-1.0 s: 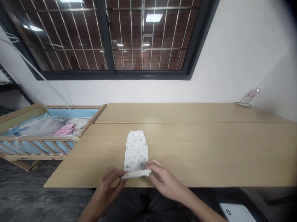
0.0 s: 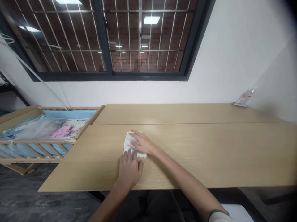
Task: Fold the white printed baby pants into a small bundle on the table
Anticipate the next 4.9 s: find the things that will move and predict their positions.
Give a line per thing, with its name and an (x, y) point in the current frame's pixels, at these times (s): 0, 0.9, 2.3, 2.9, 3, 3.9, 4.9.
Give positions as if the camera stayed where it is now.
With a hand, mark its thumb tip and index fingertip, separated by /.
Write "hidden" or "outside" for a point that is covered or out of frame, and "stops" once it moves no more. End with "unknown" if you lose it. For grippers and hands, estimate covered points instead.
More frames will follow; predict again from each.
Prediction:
white printed baby pants: (132, 145) (132, 145) (135, 137) (136, 136) (136, 136) (137, 136) (140, 143)
left hand: (140, 158)/(136, 151) (141, 165)/(138, 153) (128, 136)/(127, 137) (138, 140)/(135, 131) (137, 140)/(133, 132) (130, 138)/(131, 135) (134, 145)/(134, 141)
right hand: (132, 141)/(129, 134) (129, 139)/(126, 133) (143, 134)/(144, 130) (136, 141)/(134, 132) (137, 140)/(136, 132) (143, 139)/(140, 131) (144, 133)/(145, 132)

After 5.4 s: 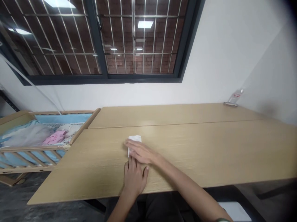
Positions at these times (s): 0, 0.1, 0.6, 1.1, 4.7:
white printed baby pants: (135, 142) (135, 142) (135, 142) (135, 142) (108, 194)
left hand: (147, 167)/(140, 154) (148, 168)/(142, 157) (145, 166)/(137, 155) (132, 153)/(126, 152) unknown
right hand: (131, 151)/(125, 144) (129, 158)/(122, 150) (134, 142)/(130, 135) unknown

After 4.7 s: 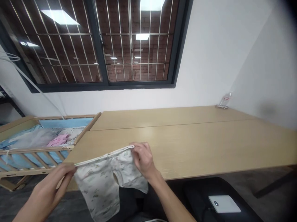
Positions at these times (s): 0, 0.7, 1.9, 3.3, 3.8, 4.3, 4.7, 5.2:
white printed baby pants: (110, 176) (131, 168) (136, 152) (129, 147) (124, 151) (121, 154) (121, 150) (121, 150)
right hand: (136, 151)/(130, 152) (146, 144)/(141, 143) (142, 134)/(141, 130) unknown

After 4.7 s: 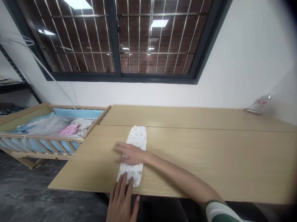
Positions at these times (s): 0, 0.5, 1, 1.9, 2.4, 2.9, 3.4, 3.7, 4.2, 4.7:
white printed baby pants: (133, 154) (133, 154) (133, 154) (133, 154) (141, 164) (146, 152) (143, 147) (146, 146) stops
left hand: (134, 193)/(134, 178) (134, 195)/(136, 179) (134, 194)/(136, 178) (126, 189)/(130, 178) (124, 198)/(133, 195) (134, 147)/(133, 146) (136, 133)/(137, 133) (142, 146)/(140, 140) (144, 169)/(140, 160) (144, 167)/(140, 157)
right hand: (118, 159)/(114, 147) (126, 167)/(120, 155) (132, 136)/(130, 130) (138, 178)/(135, 175) (148, 197)/(142, 195) (149, 146)/(147, 145) (147, 134)/(144, 135) (146, 133)/(145, 130) (131, 160)/(125, 153) (134, 144)/(130, 137)

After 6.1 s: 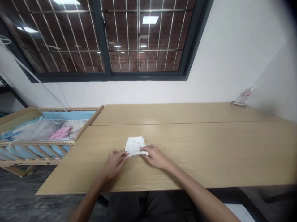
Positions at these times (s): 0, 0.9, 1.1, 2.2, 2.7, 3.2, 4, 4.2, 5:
left hand: (127, 156)/(129, 156) (135, 143)/(130, 133) (139, 148)/(136, 136) (128, 145)/(131, 141) (135, 150)/(135, 146) (135, 149)/(136, 148) (148, 161)/(143, 148) (147, 161)/(143, 149) (135, 149)/(130, 152)
right hand: (144, 154)/(139, 151) (138, 142)/(136, 135) (135, 147)/(132, 138) (145, 143)/(141, 136) (146, 135)/(150, 132) (146, 136)/(146, 133) (137, 144)/(134, 137) (138, 140)/(136, 133) (145, 134)/(144, 133)

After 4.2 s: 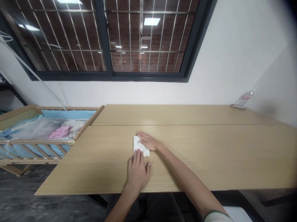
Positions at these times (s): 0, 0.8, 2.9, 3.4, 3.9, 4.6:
white printed baby pants: (140, 146) (140, 146) outside outside (95, 204) (144, 166)
left hand: (148, 162)/(144, 150) (136, 150)/(130, 152) unknown
right hand: (139, 140)/(136, 133) (146, 135)/(145, 133) outside/(80, 218) outside (124, 184)/(122, 178) (154, 136)/(152, 135)

